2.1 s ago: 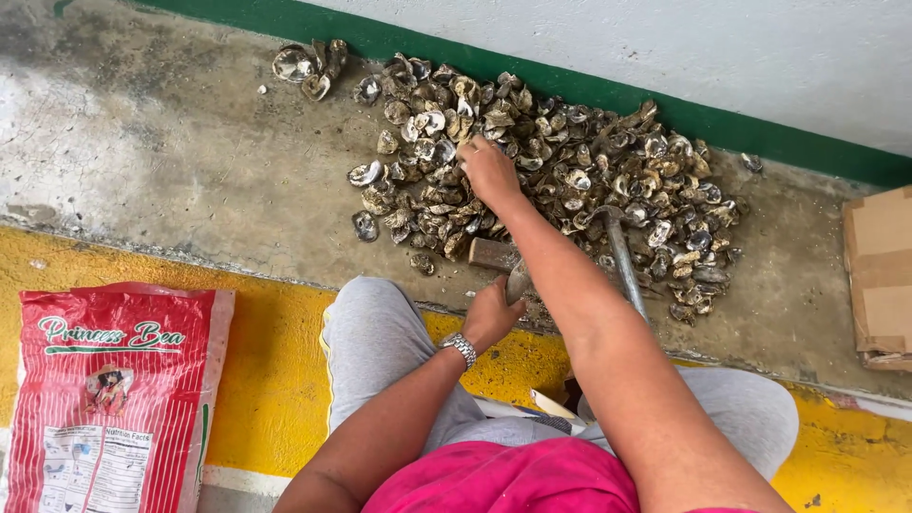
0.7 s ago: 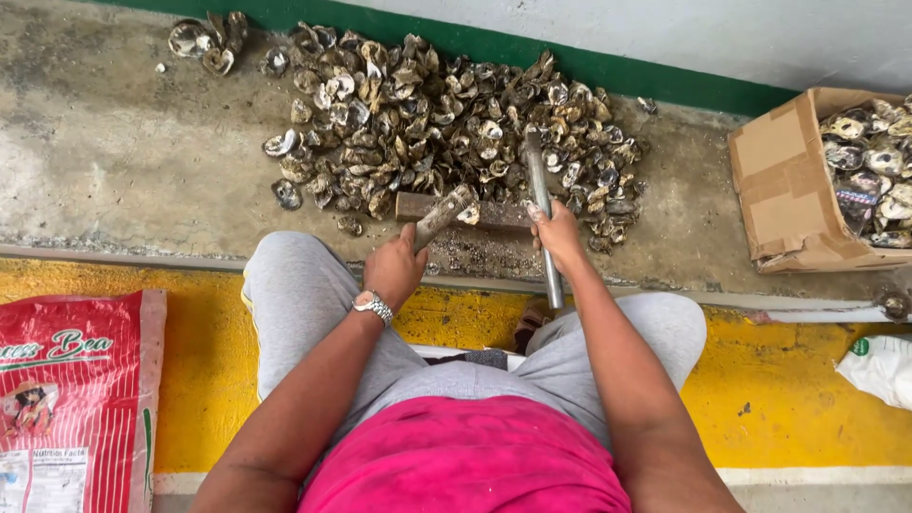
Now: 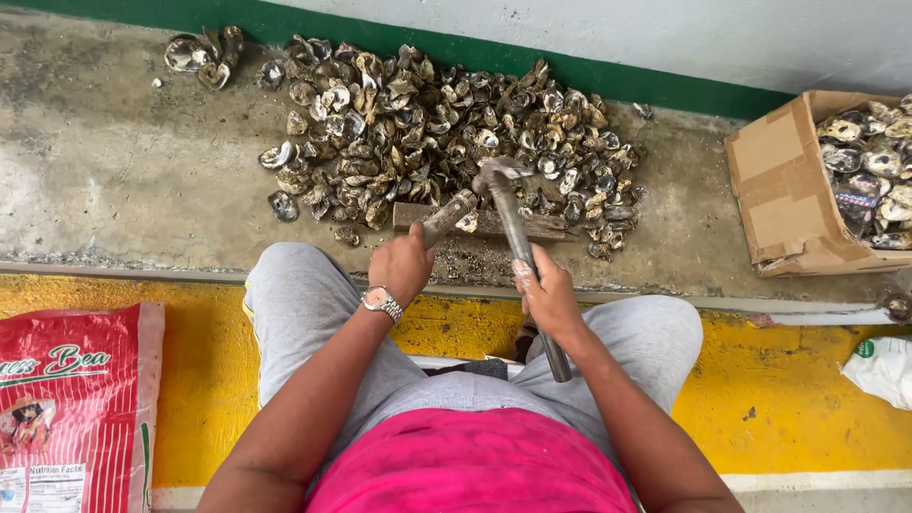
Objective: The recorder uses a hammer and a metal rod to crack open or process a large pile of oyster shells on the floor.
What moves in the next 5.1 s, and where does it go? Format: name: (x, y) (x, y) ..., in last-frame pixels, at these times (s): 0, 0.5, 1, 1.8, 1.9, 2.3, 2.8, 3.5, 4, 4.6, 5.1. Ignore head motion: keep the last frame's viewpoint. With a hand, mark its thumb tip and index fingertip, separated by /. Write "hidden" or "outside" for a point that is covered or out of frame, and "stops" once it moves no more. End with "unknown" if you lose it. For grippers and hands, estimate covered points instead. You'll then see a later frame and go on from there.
claw hammer with metal handle: (519, 245) (507, 256) (524, 231) (541, 207) stops
short rod-shaped punch tool: (443, 219) (443, 220) (443, 214) (455, 221) (462, 224) (445, 206) (448, 215) (456, 228) hidden hidden hidden
cream-white oyster shell: (467, 221) (467, 221) (467, 221) (467, 221) (507, 214) (528, 211) hidden hidden hidden hidden hidden
dark gray oyster shell: (284, 205) (284, 205) (284, 205) (284, 205) (284, 205) (284, 205) (284, 205) (284, 205) (284, 205) (284, 205) (295, 186)
oval white oyster shell with dark rim: (276, 154) (276, 154) (276, 154) (276, 154) (276, 154) (276, 154) (276, 154) (276, 154) (276, 154) (296, 131) (291, 129)
left hand: (432, 249)/(416, 241) (433, 248)/(419, 239) (430, 246)/(415, 231) (441, 252)/(424, 240) (447, 253)/(432, 241) (440, 238)/(421, 223) (442, 242)/(426, 230) (455, 257)/(439, 246) (452, 253)/(446, 257) (437, 249)/(427, 236) (437, 241)/(423, 231)
right hand: (518, 263)/(514, 243) (508, 272)/(511, 251) (521, 251)/(519, 228) (510, 204)/(517, 190) (499, 212)/(501, 198) (522, 213)/(519, 198) (602, 177)/(598, 163) (438, 152)/(435, 144) (322, 130)/(305, 121) (312, 155)/(283, 137) (305, 175)/(300, 176)

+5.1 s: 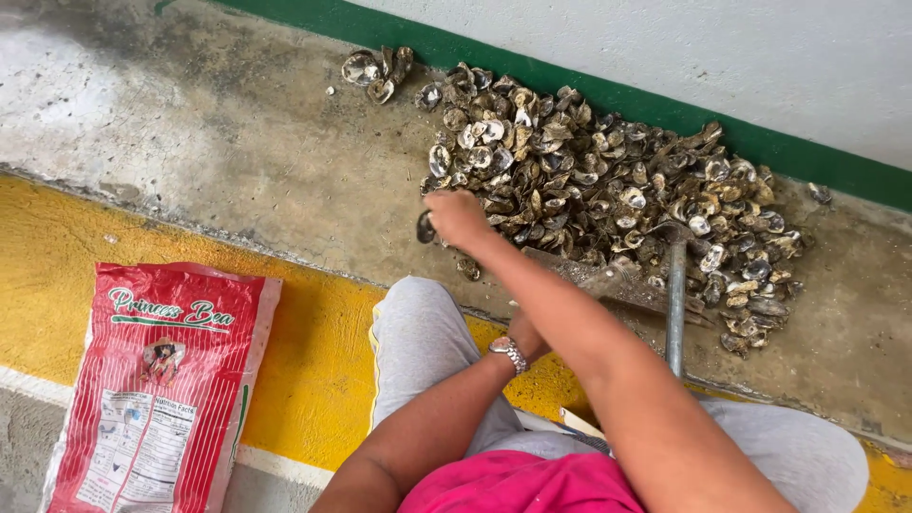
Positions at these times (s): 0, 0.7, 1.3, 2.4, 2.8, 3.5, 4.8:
claw hammer with metal handle: (677, 294) (677, 294) (665, 300) (685, 372) (677, 375) (656, 386) (663, 390)
short rod-shaped punch tool: hidden (556, 278) (574, 290) (579, 289) (592, 292) stops
dark gray oyster shell: (426, 227) (590, 288) (597, 302) (597, 302) hidden hidden hidden
right hand: (436, 216)/(431, 216) (597, 293)/(600, 282) (647, 315)/(657, 307) (651, 391)/(678, 362) (644, 391)/(670, 364) (629, 397)/(652, 363) (633, 393)/(659, 361)

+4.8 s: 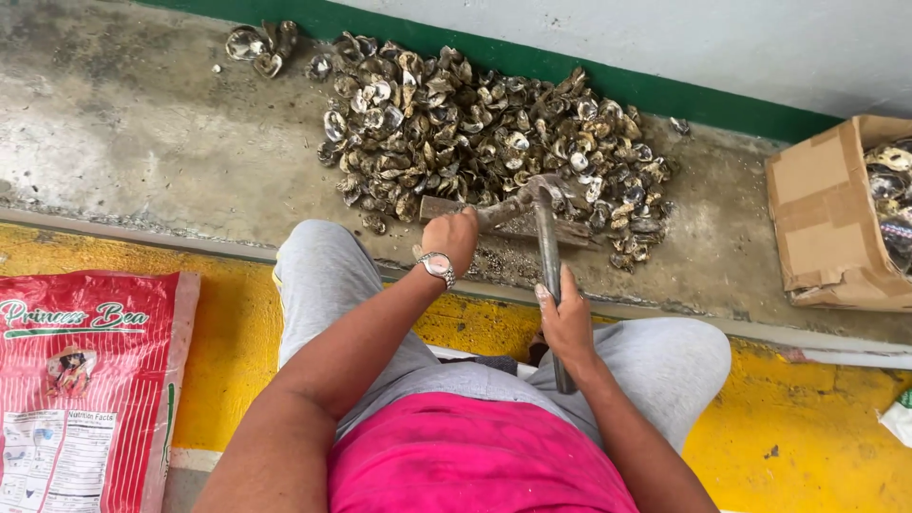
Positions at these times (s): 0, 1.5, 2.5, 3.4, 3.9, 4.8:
claw hammer with metal handle: (550, 262) (565, 220) (557, 211) stops
short rod-shaped punch tool: (496, 214) (504, 229) (515, 223) (515, 223) (480, 202) (479, 218)
dark gray oyster shell: hidden hidden (544, 220) (545, 217) (525, 239) hidden
left hand: (461, 233)/(458, 224) (484, 260)/(473, 249) (505, 257)/(492, 243) (508, 261)/(493, 242) (480, 240)/(466, 226) (485, 246)/(466, 226)
right hand: (540, 287)/(560, 257) (556, 243)/(576, 220) (544, 222)/(542, 212) (547, 219)/(545, 211) (541, 236)/(544, 228) (487, 158)/(485, 141)

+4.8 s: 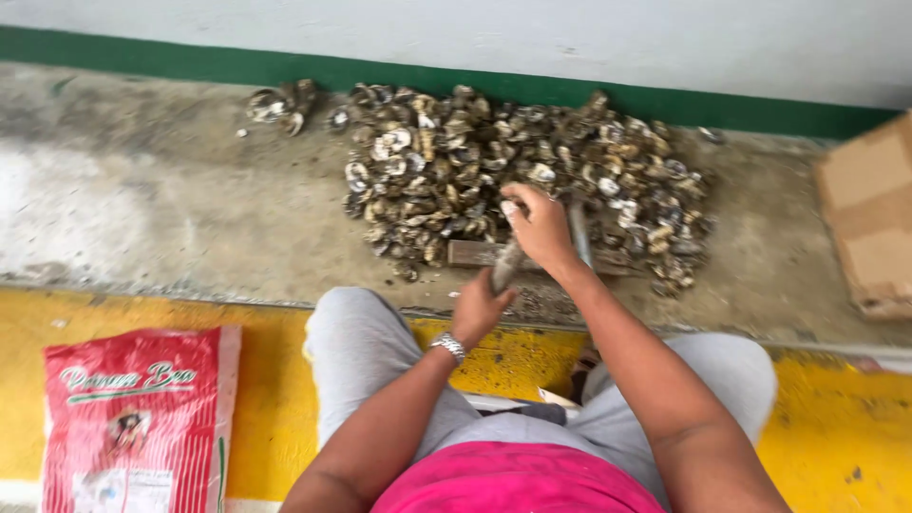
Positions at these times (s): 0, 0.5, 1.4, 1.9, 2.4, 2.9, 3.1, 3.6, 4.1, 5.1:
claw hammer with metal handle: (581, 245) (581, 245) (581, 245) (581, 245) (581, 245) (581, 245) (581, 245) (587, 246) (591, 249) (576, 299)
short rod-shaped punch tool: (506, 264) (538, 237) (519, 265) (509, 280) (509, 276) (478, 229) (486, 243) (492, 257) (508, 261) (506, 263)
pearly white oyster shell: (399, 138) (399, 138) (399, 138) (400, 159) (397, 155) (532, 253) (525, 258) (539, 268) stops
left hand: (515, 292)/(494, 272) (521, 296)/(514, 270) (521, 293)/(511, 292) (526, 289)/(508, 281) (524, 286)/(509, 276) (488, 265)/(468, 261) (486, 275)/(469, 274) (490, 290)/(474, 290) (503, 291)/(480, 277) (501, 294)/(485, 286)
right hand: (508, 207)/(504, 189) (344, 168)/(351, 166) (422, 150)/(407, 152) (423, 165)/(409, 158) (411, 164)/(406, 155) (548, 254)/(541, 240) (542, 260)/(539, 240) (583, 270)/(607, 255) (585, 265)/(597, 253) (582, 333)/(575, 321)

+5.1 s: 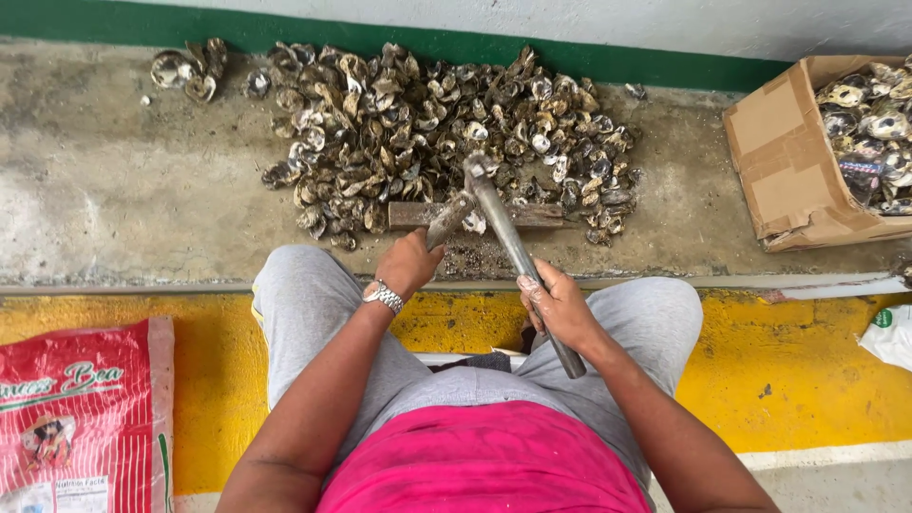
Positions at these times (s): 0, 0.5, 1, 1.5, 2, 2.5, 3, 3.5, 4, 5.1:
claw hammer with metal handle: (513, 248) (505, 255) (531, 189) stops
short rod-shaped punch tool: (446, 221) (444, 222) (434, 220) (444, 214) (454, 214) (427, 197) (441, 204) (444, 224) (442, 221) (432, 202)
pearly white oyster shell: (475, 221) (475, 221) (475, 221) (475, 221) (495, 203) (901, 7) hidden hidden hidden hidden
small brown oyster shell: hidden hidden hidden hidden hidden hidden hidden hidden (383, 152) (467, 215)
left hand: (443, 252)/(426, 246) (446, 248)/(426, 245) (435, 252)/(417, 256) (439, 245)/(423, 242) (450, 246)/(432, 240) (431, 227)/(414, 232) (440, 233)/(424, 236) (451, 242)/(434, 234) (446, 244)/(433, 241) (429, 239)/(412, 241)
right hand: (520, 281)/(513, 271) (514, 283)/(508, 262) (525, 212)/(538, 196) (517, 208)/(529, 186) (500, 209)/(500, 206) (708, 133)/(719, 120) (553, 167)/(552, 155) (412, 157)/(407, 152) (390, 158)/(392, 156) (497, 210)/(498, 191)

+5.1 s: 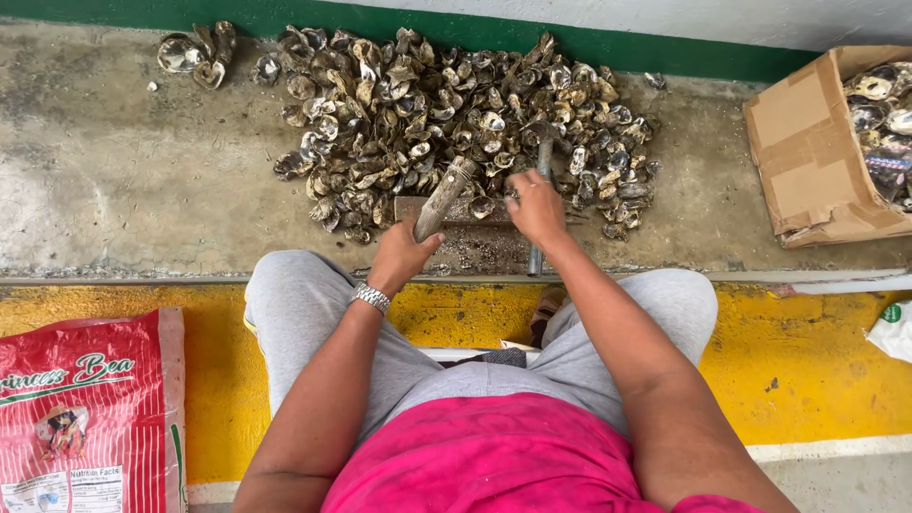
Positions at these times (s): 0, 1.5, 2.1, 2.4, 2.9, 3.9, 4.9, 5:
claw hammer with metal handle: (540, 192) (528, 246) (522, 245) (523, 244) (529, 199) (530, 208) stops
short rod-shaped punch tool: (442, 198) (456, 208) (458, 211) (461, 216) (457, 228) (466, 221) (454, 211) (459, 212)
small brown oyster shell: (482, 208) (482, 208) (482, 208) (482, 208) (490, 210) (504, 212) hidden hidden
left hand: (439, 236)/(421, 237) (450, 245)/(427, 243) (452, 248)/(429, 244) (453, 253)/(430, 254) (448, 260)/(424, 247) (460, 261)/(442, 256) (449, 254)/(433, 240) (449, 255)/(438, 242)
right hand: (507, 206)/(508, 186) (523, 281)/(540, 244) (523, 278)/(541, 240) (521, 259)/(531, 228) (530, 207)/(544, 180) (512, 201)/(508, 197) (547, 172)/(543, 161) (508, 172)/(501, 160)

